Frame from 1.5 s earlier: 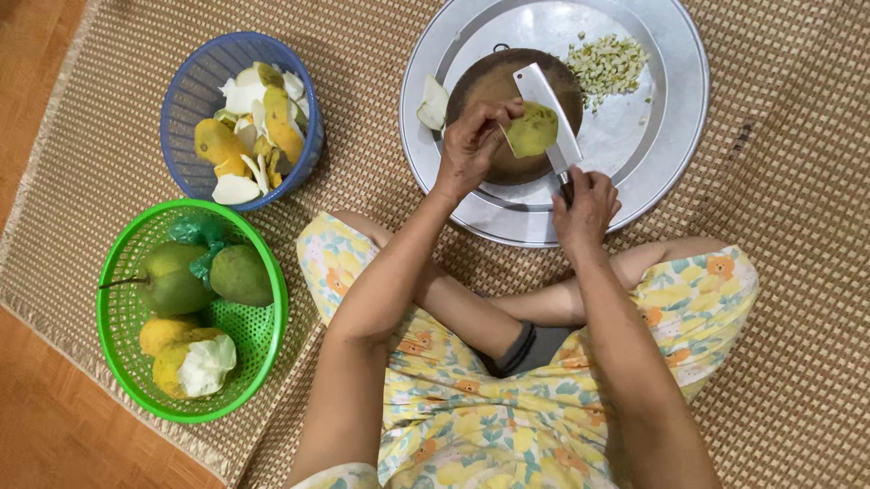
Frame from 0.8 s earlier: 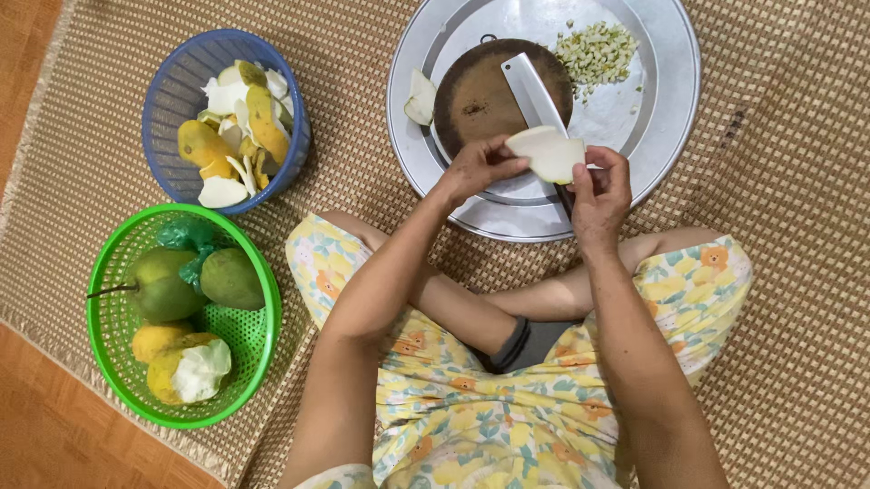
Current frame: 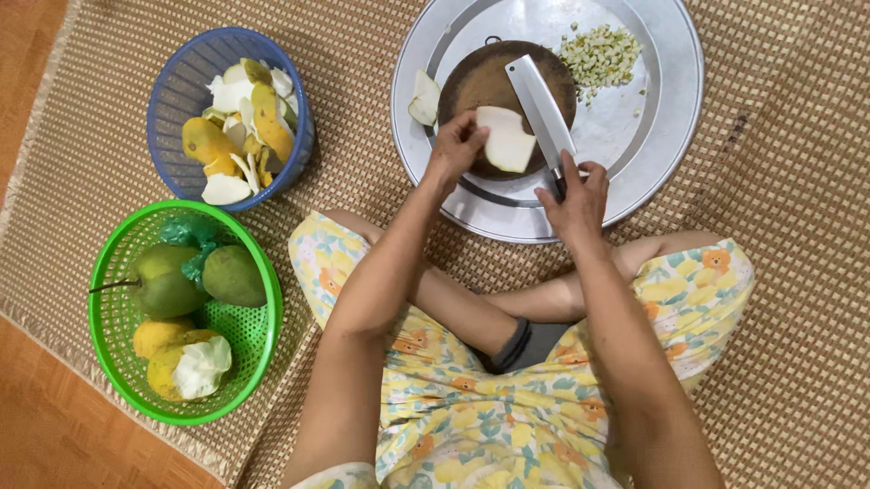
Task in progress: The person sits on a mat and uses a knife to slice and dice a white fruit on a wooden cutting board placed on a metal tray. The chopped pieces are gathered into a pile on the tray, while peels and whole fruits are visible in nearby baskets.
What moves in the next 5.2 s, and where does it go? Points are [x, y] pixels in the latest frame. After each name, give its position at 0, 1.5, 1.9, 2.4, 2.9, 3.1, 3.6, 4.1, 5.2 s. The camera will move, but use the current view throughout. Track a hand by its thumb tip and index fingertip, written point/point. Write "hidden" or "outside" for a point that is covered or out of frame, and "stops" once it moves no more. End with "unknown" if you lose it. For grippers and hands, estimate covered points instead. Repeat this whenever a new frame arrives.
cleaver knife with dark handle: [546, 120] [493, 162] [475, 128] [479, 137] [496, 162] [492, 158] [473, 120] [517, 156] [509, 159]
white fruit slice with green skin: [504, 139] [466, 138] [467, 138] [468, 138] [473, 138] [469, 138] [470, 136] [481, 126] [465, 120]
left hand: [490, 130]/[494, 121] [466, 133]/[465, 136] [465, 139]/[466, 138] [465, 137]/[466, 132] [467, 136]/[468, 121] [465, 139]/[467, 124] [463, 144]/[465, 128] [473, 142]/[472, 118] [470, 141]/[462, 115]
right hand: [542, 193]/[564, 151] [515, 229]/[509, 189] [510, 204]/[493, 156] [516, 216]/[499, 166] [520, 232]/[516, 191] [516, 226]/[508, 183] [507, 197]/[490, 148] [533, 231]/[535, 189] [524, 230]/[525, 188]

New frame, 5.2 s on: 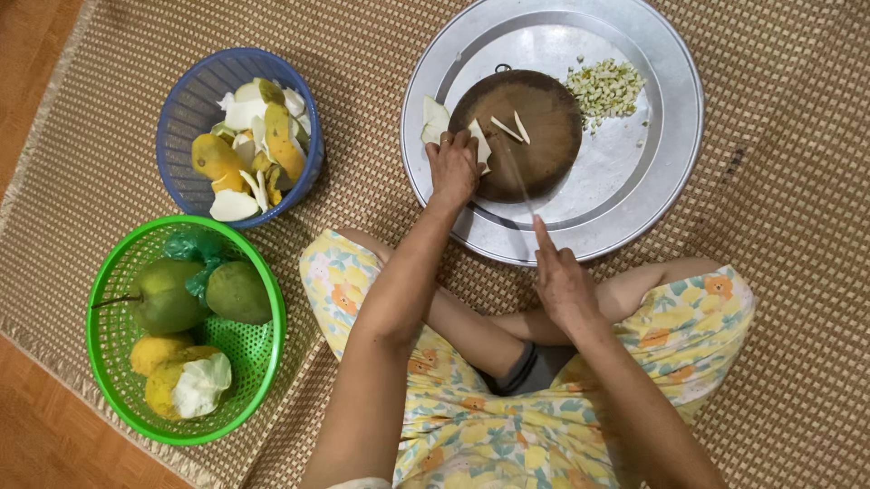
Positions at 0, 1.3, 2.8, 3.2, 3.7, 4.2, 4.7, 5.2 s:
cleaver knife with dark handle: [523, 189] [529, 167] [525, 203] [521, 177] [505, 179] [475, 131] [510, 185] [506, 177]
left hand: [482, 168]/[475, 142] [487, 156]/[486, 130] [506, 112]/[517, 99] [474, 163]/[464, 138] [470, 154]/[472, 145] [472, 161]/[471, 154] [472, 161]/[478, 147] [475, 168]/[473, 148]
right hand: [537, 258]/[540, 217] [543, 231]/[561, 194] [542, 247]/[553, 220] [540, 245]/[540, 210] [525, 246]/[520, 211] [498, 201]/[490, 164] [531, 254]/[528, 213] [523, 242]/[523, 202]

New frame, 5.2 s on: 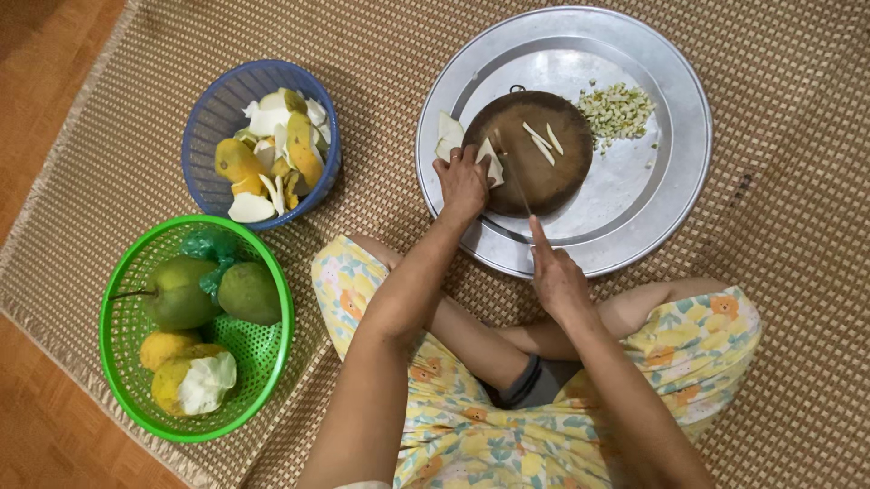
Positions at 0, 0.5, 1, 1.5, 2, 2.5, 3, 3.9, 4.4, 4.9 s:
cleaver knife with dark handle: [519, 189] [511, 193] [503, 173] [533, 197] [503, 182] [493, 163] [533, 204] [497, 150] [522, 205] [517, 179]
left hand: [488, 179]/[487, 160] [485, 176]/[485, 168] [482, 178]/[486, 163] [490, 181]/[487, 157] [480, 175]/[484, 170] [478, 173]/[481, 172] [490, 181]/[487, 155] [485, 171]/[491, 160] [489, 180]/[487, 159] [471, 150]/[473, 136]
right hand: [532, 254]/[535, 214] [529, 254]/[526, 217] [519, 235]/[517, 197] [549, 281]/[553, 238] [520, 251]/[519, 214] [513, 232]/[510, 193] [542, 280]/[549, 239] [509, 219]/[513, 180] [534, 276]/[539, 238] [530, 250]/[534, 211]

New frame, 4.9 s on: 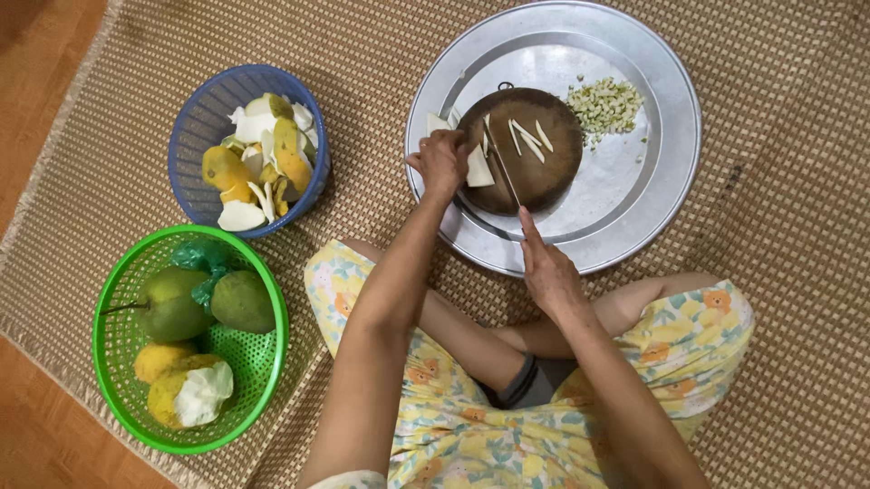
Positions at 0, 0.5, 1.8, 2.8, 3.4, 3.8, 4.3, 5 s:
cleaver knife with dark handle: [507, 178] [531, 176] [509, 196] [493, 175] [515, 209] [494, 173] [489, 164] [501, 191]
left hand: [462, 150]/[463, 137] [452, 116]/[460, 116] [480, 180]/[480, 156] [474, 170]/[478, 164] [476, 165]/[479, 159] [479, 175]/[481, 160] stops
right hand: [522, 248]/[525, 208] [543, 251]/[549, 211] [528, 264]/[528, 226] [509, 235]/[507, 197] [534, 276]/[534, 234] [512, 232]/[510, 194] [509, 229]/[507, 191] [520, 257]/[518, 216]

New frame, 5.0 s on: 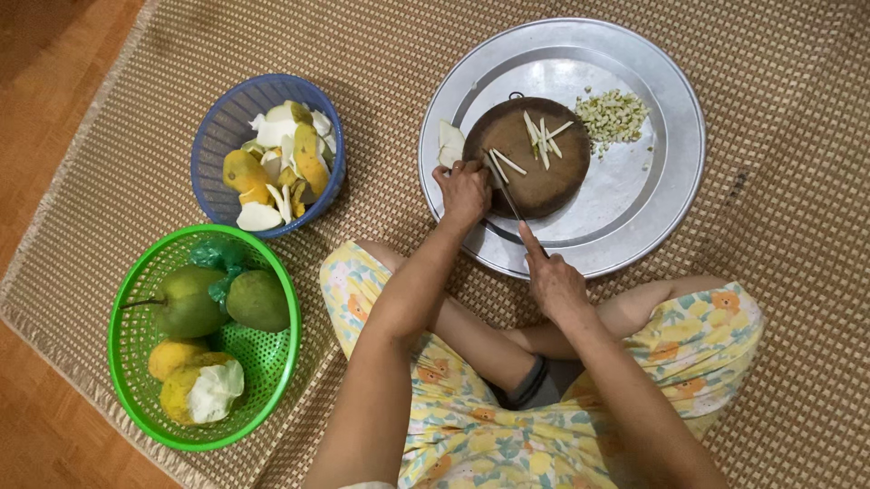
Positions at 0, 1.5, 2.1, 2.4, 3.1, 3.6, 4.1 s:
cleaver knife with dark handle: [508, 198] [511, 203] [515, 212] [495, 183] [511, 207] [512, 207] [483, 162]
right hand: [527, 263]/[525, 223] [528, 267]/[528, 227] [533, 273]/[532, 233] [513, 242]/[510, 204] [529, 268]/[528, 230] [529, 266]/[526, 228] [500, 220]/[495, 184]

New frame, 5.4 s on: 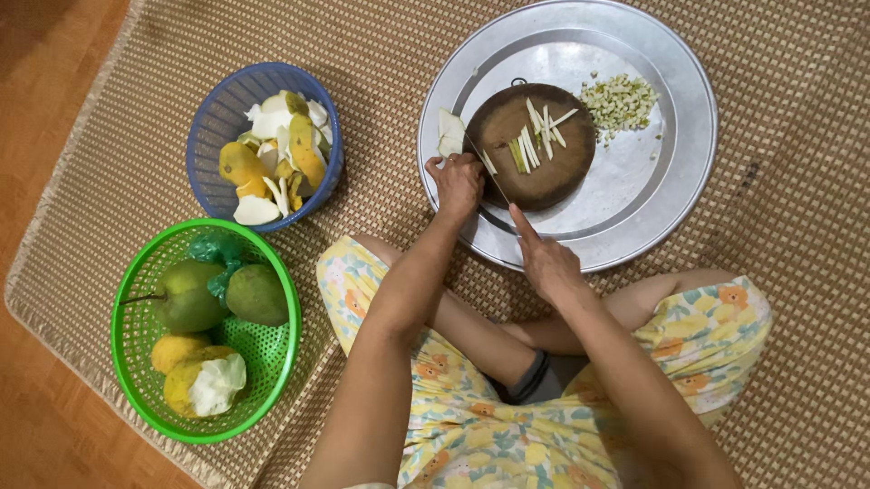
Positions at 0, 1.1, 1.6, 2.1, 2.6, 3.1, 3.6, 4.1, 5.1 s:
cleaver knife with dark handle: [498, 185] [656, 179] [644, 186] [637, 179] stops
bunch of white fruit strips: [536, 137] [550, 137] [545, 135] [536, 136] [533, 158] [524, 151] [499, 149] [499, 151] [509, 141]
left hand: [477, 176]/[479, 173] [514, 170]/[537, 147] [515, 165]/[534, 149] [511, 166]/[525, 154] [519, 167]/[532, 129] [512, 166]/[514, 144] [494, 177]/[488, 133] [488, 154]/[481, 147] [510, 159]/[506, 142]
right hand: [520, 245]/[517, 204] [598, 250]/[640, 208] [580, 206]/[597, 187] [528, 126]/[555, 103] [534, 161]/[535, 125] [532, 179]/[539, 137] [503, 172]/[514, 124] [507, 181]/[505, 122] [535, 173]/[551, 137]

